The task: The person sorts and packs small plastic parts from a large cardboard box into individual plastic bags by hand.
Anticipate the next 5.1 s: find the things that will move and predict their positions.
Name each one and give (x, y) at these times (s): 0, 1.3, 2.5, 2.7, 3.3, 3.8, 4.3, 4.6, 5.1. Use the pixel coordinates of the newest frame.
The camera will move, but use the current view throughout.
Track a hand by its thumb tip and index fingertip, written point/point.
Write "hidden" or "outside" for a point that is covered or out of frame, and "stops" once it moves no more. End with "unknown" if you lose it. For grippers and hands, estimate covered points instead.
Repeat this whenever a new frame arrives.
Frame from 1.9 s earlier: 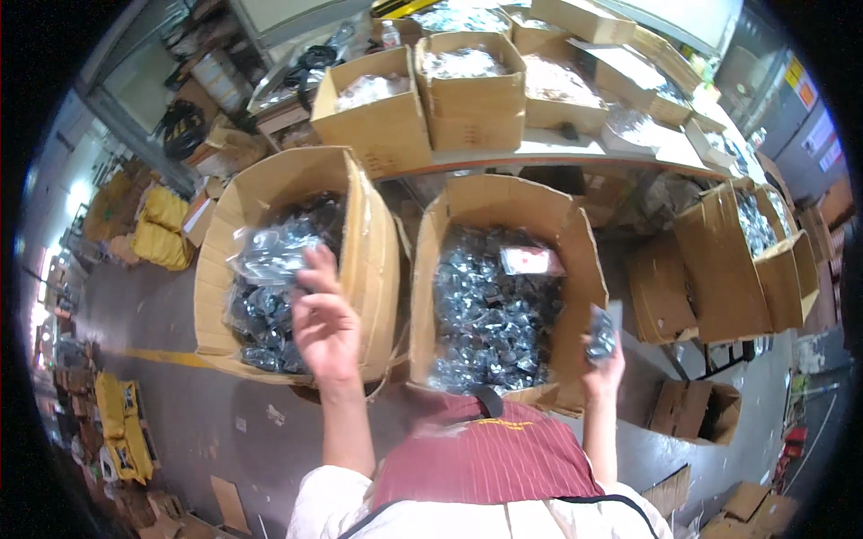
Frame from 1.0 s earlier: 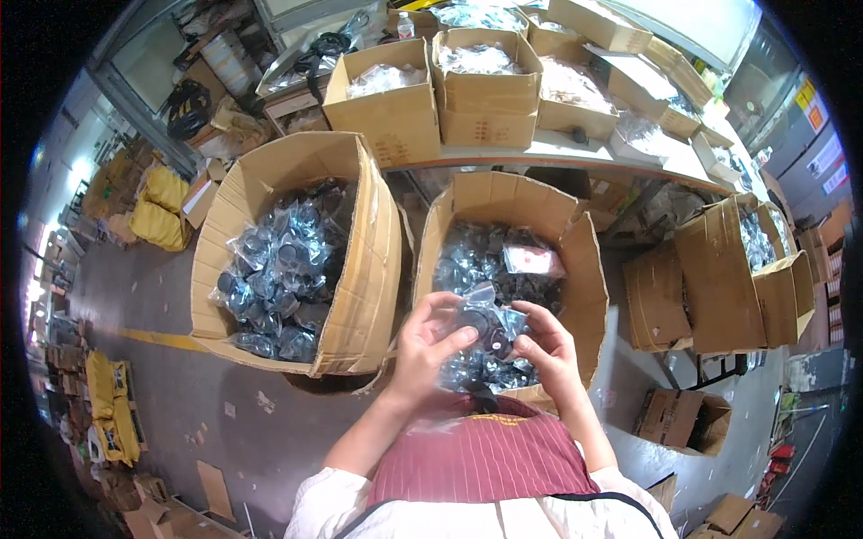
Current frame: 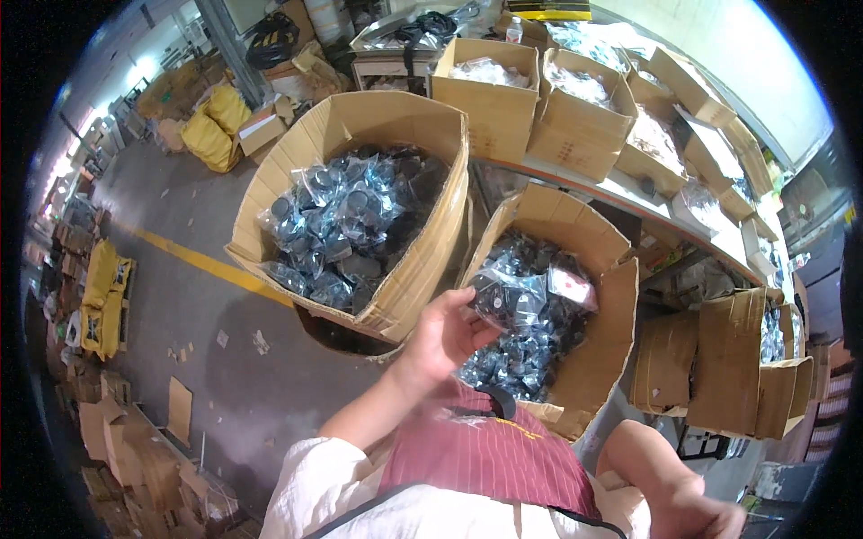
clear bag of black plastic caps: (507, 299) (490, 308) (521, 325) (523, 325) (526, 336) (530, 338) (533, 348) (534, 347) (548, 352)
left hand: (471, 291)/(492, 288) (479, 322)/(471, 292) (508, 349)/(502, 305) (511, 350)/(506, 306) (498, 355)/(503, 307) (492, 355)/(504, 308) (504, 364)/(511, 319) (512, 367)/(514, 326) (530, 370)/(538, 329)

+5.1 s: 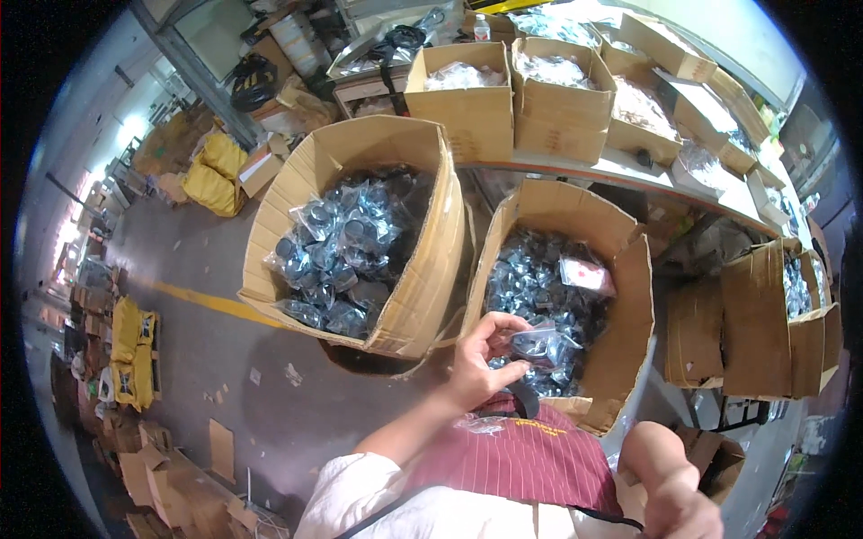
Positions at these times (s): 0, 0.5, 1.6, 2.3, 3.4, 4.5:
clear bag of black plastic caps: (539, 348) (514, 338) hidden hidden hidden hidden
left hand: (525, 369)/(524, 328) (501, 361)/(494, 322) (356, 272)/(342, 234) (379, 267)/(376, 203) (400, 258)/(407, 207) (485, 303)/(496, 273)
right hand: outside outside (562, 312)/(564, 296) (514, 359)/(524, 322) (519, 365)/(518, 354) (566, 333)/(589, 310)

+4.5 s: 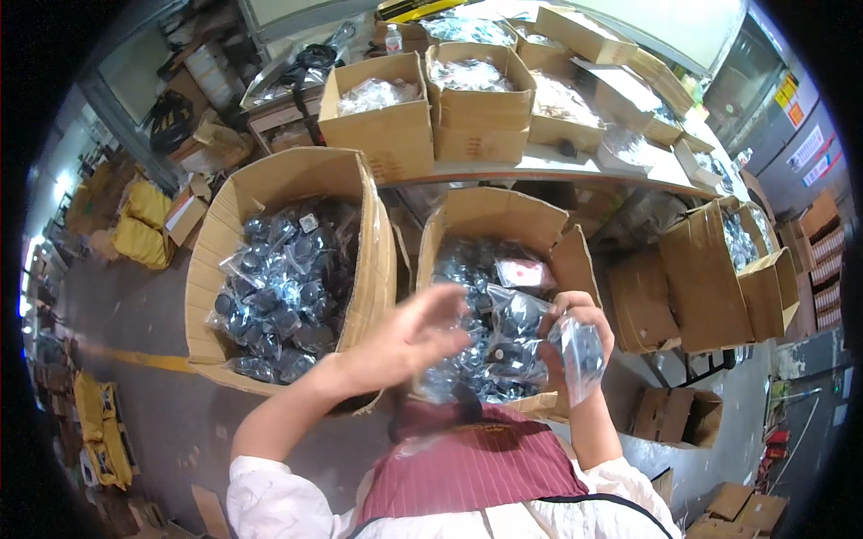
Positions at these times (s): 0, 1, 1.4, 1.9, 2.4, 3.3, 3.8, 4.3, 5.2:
clear bag of black plastic caps: (519, 314) (463, 330) (484, 339) (448, 292) (263, 271) hidden hidden hidden hidden
clear bag of black plastic caps: (580, 354) (583, 340) (586, 348) (569, 351) (545, 351) (493, 353) (487, 358) (322, 373) hidden
left hand: (455, 333)/(460, 297) (469, 366)/(454, 320) (480, 368)/(468, 327) (419, 323)/(431, 299) (268, 296)/(306, 256) (484, 357)/(475, 325) (456, 353)/(458, 330) (286, 334)/(299, 314) (340, 360)/(331, 303)
right hand: (539, 349)/(560, 323) (574, 342)/(564, 327) (579, 350)/(571, 335) (571, 345)/(544, 338) (543, 356)/(522, 347) (524, 388)/(514, 347) (527, 357)/(513, 343) (464, 368)/(462, 347) (494, 403)/(485, 388)

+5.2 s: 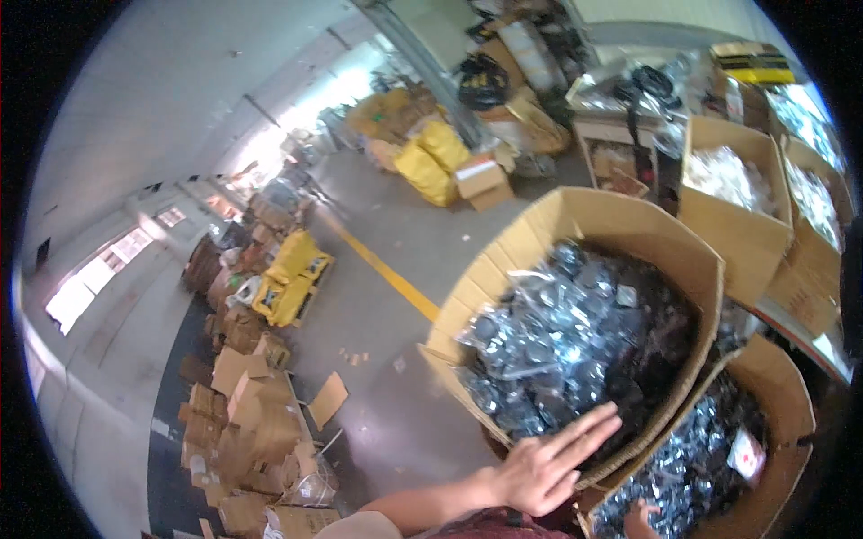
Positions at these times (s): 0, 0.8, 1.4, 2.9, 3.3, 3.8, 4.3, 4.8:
clear bag of black plastic caps: hidden hidden outside outside outside outside (681, 510) hidden
left hand: (569, 468)/(608, 422) (575, 462)/(589, 461) outside outside/(695, 531) outside/(696, 525) outside/(687, 534) (648, 538)/(672, 503) outside/(685, 520)
right hand: (622, 534)/(629, 516) (648, 524)/(652, 518) outside outside outside/(690, 538) outside outside outside

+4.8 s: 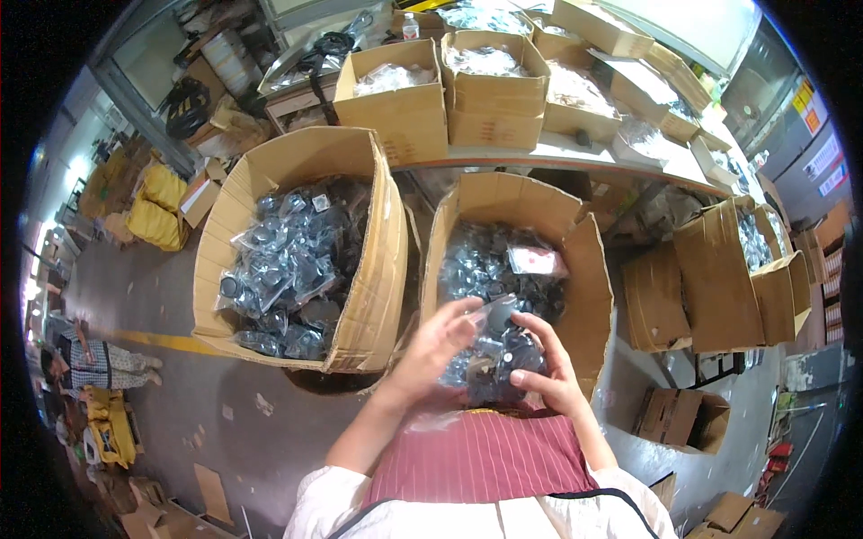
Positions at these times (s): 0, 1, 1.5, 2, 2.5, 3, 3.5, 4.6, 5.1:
clear bag of black plastic caps: (499, 340) (478, 347) (480, 352) hidden hidden hidden hidden hidden hidden
clear bag of black plastic caps: (499, 381) (508, 392) (510, 389) (515, 360) (508, 347) (502, 350) (316, 238) hidden hidden
left hand: (472, 322)/(478, 303) (442, 340)/(454, 314) (452, 353)/(465, 320) (369, 294)/(415, 273) (495, 352)/(502, 330) (465, 336)/(487, 337) (332, 296)/(374, 272) (368, 341)/(343, 304) (363, 315)/(348, 296)
right hand: (514, 381)/(517, 319) (523, 394)/(525, 323) (528, 389)/(524, 333) (538, 379)/(553, 309) (528, 388)/(546, 321) (533, 369)/(540, 347) (520, 312)/(512, 306) (521, 382)/(513, 372) (523, 343)/(525, 335)

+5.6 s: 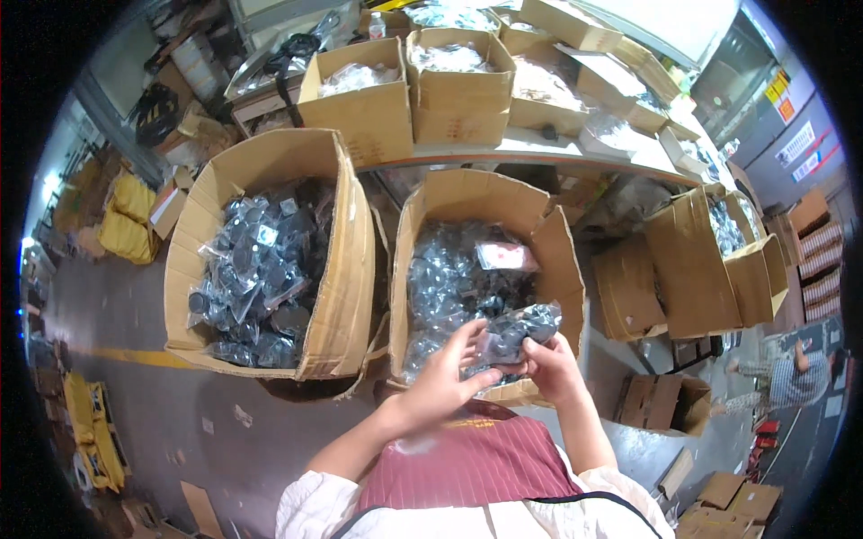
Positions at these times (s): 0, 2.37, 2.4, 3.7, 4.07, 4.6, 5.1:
clear bag of black plastic caps: hidden hidden hidden (493, 260) (472, 268) (423, 278) (423, 246)
clear bag of black plastic caps: hidden hidden hidden (525, 306) (519, 316) (546, 336) (553, 338)
left hand: (496, 370)/(486, 325) (307, 328)/(276, 288) (310, 327)/(288, 289) (334, 306)/(330, 293) (372, 287)/(373, 245) (408, 285)/(413, 257) (394, 260)/(404, 238)
right hand: (527, 345)/(518, 324) (415, 304)/(416, 274) (417, 304)/(418, 274) (534, 322)/(519, 284) (544, 341)/(498, 295) (568, 355)/(523, 304) (569, 347)/(538, 310)

